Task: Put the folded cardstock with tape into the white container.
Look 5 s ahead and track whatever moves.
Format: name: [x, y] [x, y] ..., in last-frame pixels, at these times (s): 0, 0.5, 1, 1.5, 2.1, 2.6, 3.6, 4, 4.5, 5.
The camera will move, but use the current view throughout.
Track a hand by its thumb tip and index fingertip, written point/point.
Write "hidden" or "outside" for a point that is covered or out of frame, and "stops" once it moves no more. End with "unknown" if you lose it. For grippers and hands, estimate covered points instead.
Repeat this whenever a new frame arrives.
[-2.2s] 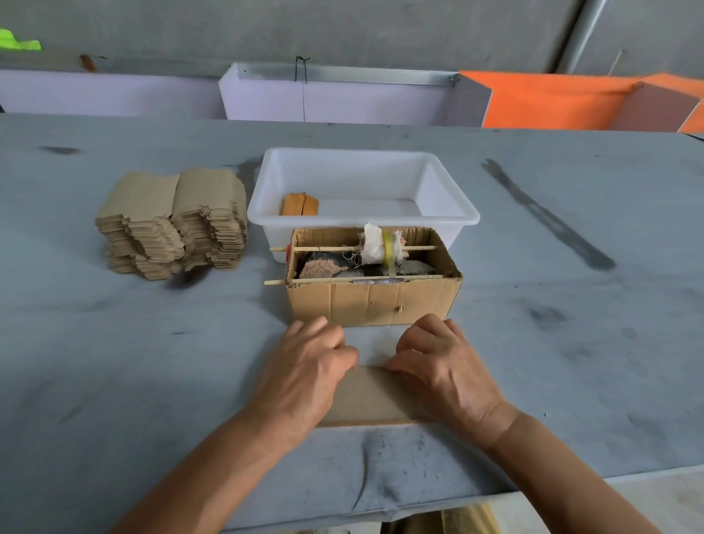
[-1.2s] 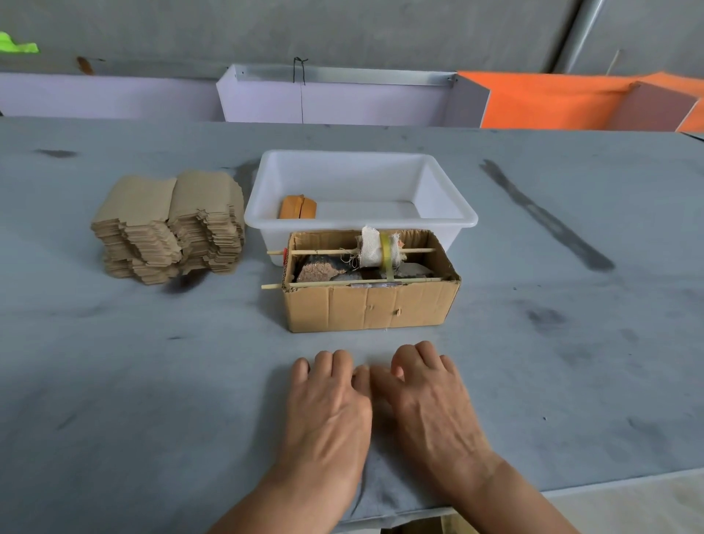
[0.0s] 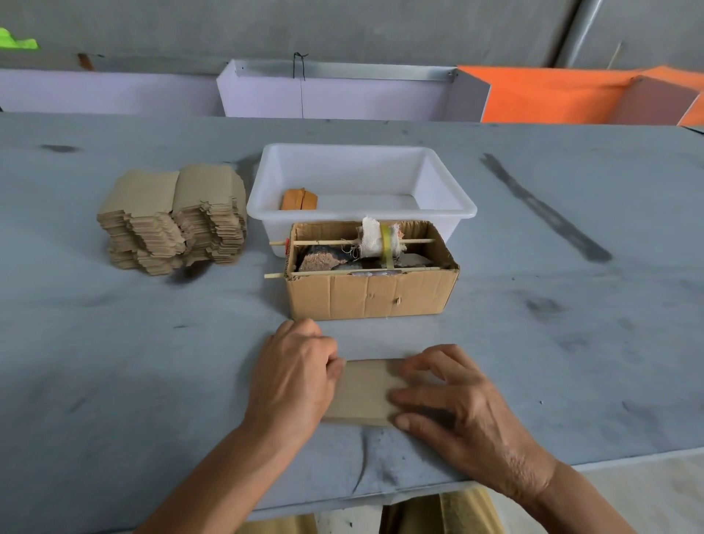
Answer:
gold and brown folded cardstock: [368, 391] [357, 385] [365, 364] [383, 350] [393, 344] [384, 349] [370, 342] [372, 336] [373, 341] [370, 348]
left hand: [339, 366]/[329, 374] [331, 346]/[347, 348] [321, 335]/[331, 329] [344, 340]/[356, 332] [368, 351]/[372, 322] [333, 347]/[355, 344] [364, 350]/[361, 319] [372, 351]/[367, 324] [374, 359]/[372, 330] [374, 370]/[371, 344]
right hand: [391, 418]/[391, 395] [403, 390]/[396, 390] [420, 372]/[410, 376] [429, 361]/[420, 352] [397, 355]/[440, 301] [394, 337]/[429, 302] [392, 360]/[383, 340] [385, 343]/[382, 326] [387, 341]/[400, 301] [403, 340]/[400, 327]

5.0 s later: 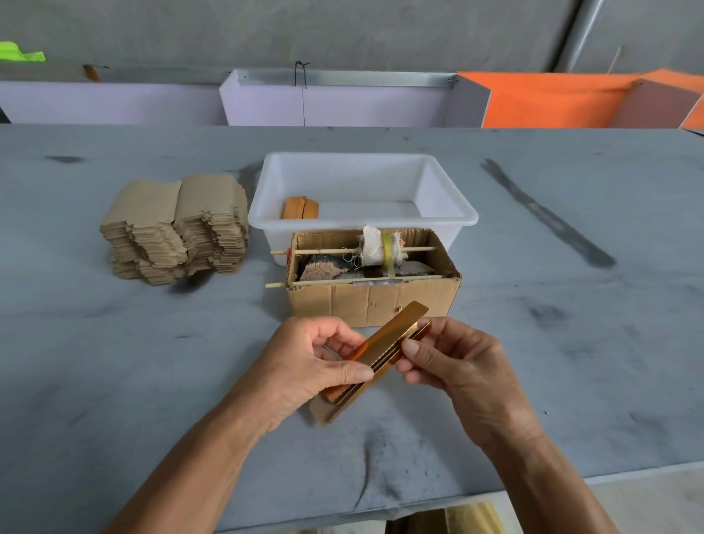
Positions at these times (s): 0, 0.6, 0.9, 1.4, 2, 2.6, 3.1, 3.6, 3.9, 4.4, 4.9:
gold and brown folded cardstock: [372, 359] [382, 342] [395, 332] [391, 338] [387, 336] [372, 335] [370, 337] [380, 340] [385, 340] [385, 342] [378, 357]
left hand: [376, 382]/[373, 354] [341, 330]/[342, 311] [342, 327]/[328, 324] [352, 355]/[358, 325] [345, 344]/[345, 336] [357, 337]/[348, 327] [354, 336]/[340, 323] [361, 352]/[359, 321] [361, 354]/[361, 334] [362, 359]/[362, 342] [367, 367]/[366, 349]
right hand: [405, 350]/[401, 337] [419, 341]/[416, 344] [435, 338]/[433, 344] [429, 345]/[426, 350] [424, 345]/[426, 355] [410, 349]/[403, 350] [406, 353]/[403, 358] [422, 351]/[417, 360] [422, 349]/[418, 352] [418, 344]/[422, 360] [410, 352]/[415, 364]

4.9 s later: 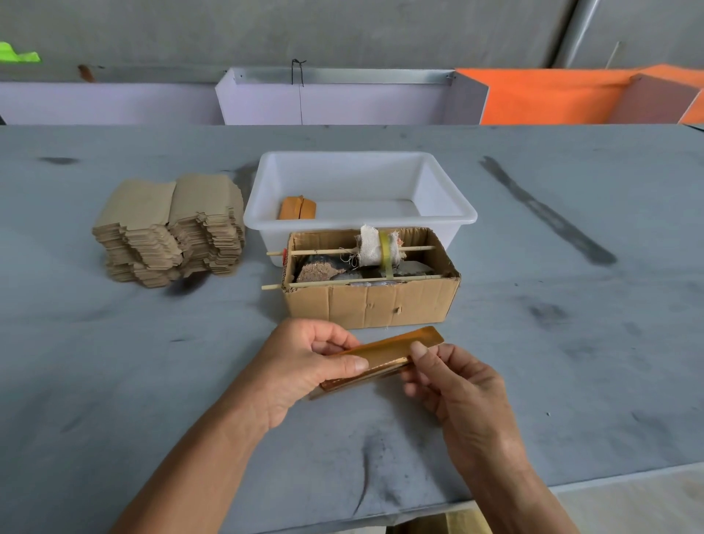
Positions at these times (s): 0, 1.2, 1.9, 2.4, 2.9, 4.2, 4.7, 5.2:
gold and brown folded cardstock: [376, 359] [377, 355] [381, 347] [375, 339] [367, 339] [362, 336] [359, 333] [315, 340]
left hand: [365, 369]/[364, 351] [374, 372]/[375, 344] [371, 370]/[364, 330] [370, 352]/[362, 352] [353, 341]/[345, 346] [333, 331]/[343, 340] [356, 346]/[352, 343] [312, 351]/[303, 343]
right hand: [409, 354]/[414, 366] [401, 349]/[408, 356] [404, 342]/[402, 353] [403, 340]/[405, 350] [390, 349]/[391, 351] [392, 340]/[395, 351] [388, 334]/[391, 348] [402, 308]/[395, 313]

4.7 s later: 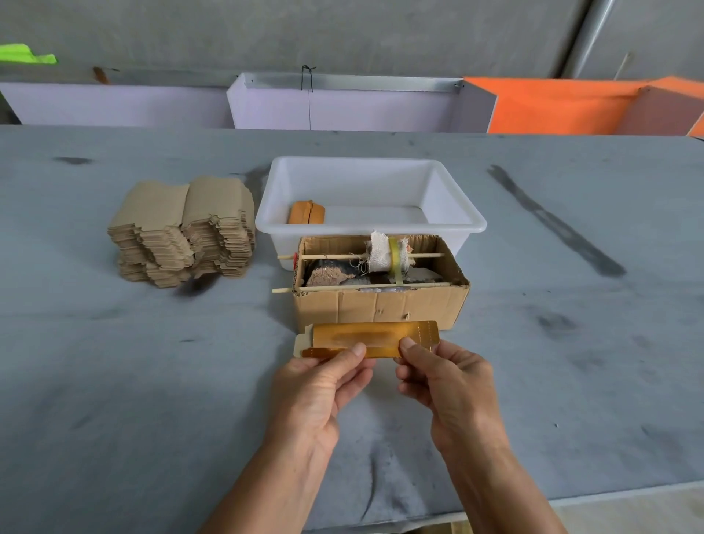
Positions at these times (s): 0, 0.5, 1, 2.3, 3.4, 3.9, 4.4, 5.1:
gold and brown folded cardstock: [368, 339] [325, 345] [308, 347] [310, 347] [313, 348] [314, 348] [318, 347] [345, 311]
left hand: [365, 352]/[361, 348] [321, 356]/[313, 348] [307, 356]/[297, 349] [309, 356]/[301, 349] [312, 356]/[302, 350] [313, 356]/[302, 355] [317, 355]/[306, 354] [343, 315]/[332, 312]
right hand: [397, 341]/[400, 354] [412, 315]/[405, 320] [387, 296]/[380, 302] [396, 275]/[426, 284] [422, 254]/[414, 254] [419, 251]/[397, 253] [411, 257]/[400, 260] [395, 280]/[404, 274]

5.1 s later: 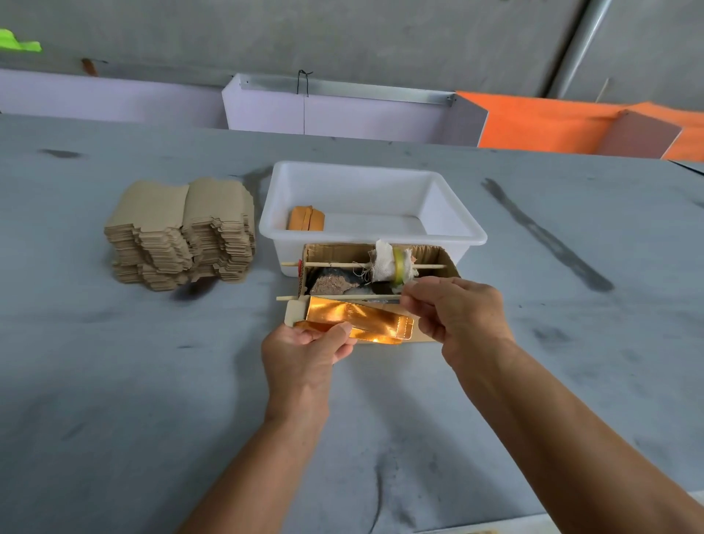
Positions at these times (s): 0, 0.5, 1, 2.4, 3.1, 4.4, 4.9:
gold and brown folded cardstock: [351, 320] [337, 319] [350, 318] [346, 316] [354, 317] [355, 343] [355, 341]
left hand: [349, 324]/[338, 320] [333, 323]/[322, 308] [348, 324]/[341, 310] [348, 322]/[339, 308] [350, 322]/[334, 288] [357, 348]/[351, 348] [358, 347]/[348, 344]
right hand: [402, 290]/[411, 285] [403, 293]/[413, 289] [402, 298]/[412, 293] [396, 326]/[398, 328] [398, 351]/[399, 353] [358, 355]/[363, 369] [356, 355]/[365, 367]

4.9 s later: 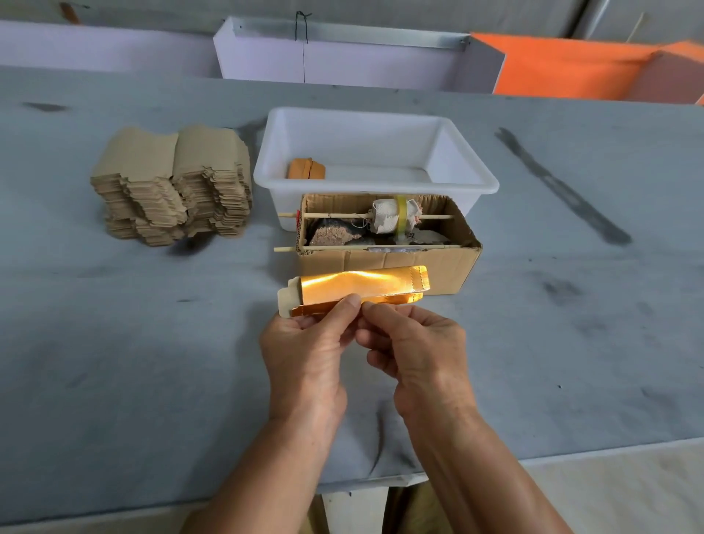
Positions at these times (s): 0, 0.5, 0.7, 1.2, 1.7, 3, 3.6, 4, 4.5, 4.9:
gold and brown folded cardstock: [355, 291] [352, 291] [350, 296] [347, 292] [365, 278] [368, 288] [386, 292] [386, 295] [382, 294] [395, 304]
left hand: [359, 298]/[349, 294] [357, 297]/[345, 289] [363, 294]/[345, 290] [358, 291]/[344, 296] [369, 284]/[364, 291] [376, 287]/[360, 279] [380, 302]/[363, 292] [374, 304]/[361, 297] [329, 286]/[338, 287] [399, 334]/[378, 281]
right hand: [357, 304]/[365, 316] [352, 304]/[358, 315] [351, 308]/[358, 317] [351, 304]/[355, 322] [362, 301]/[365, 307] [370, 300]/[370, 317] [386, 303]/[402, 308] [392, 305]/[405, 305] [421, 295]/[425, 302] [422, 297]/[432, 302]

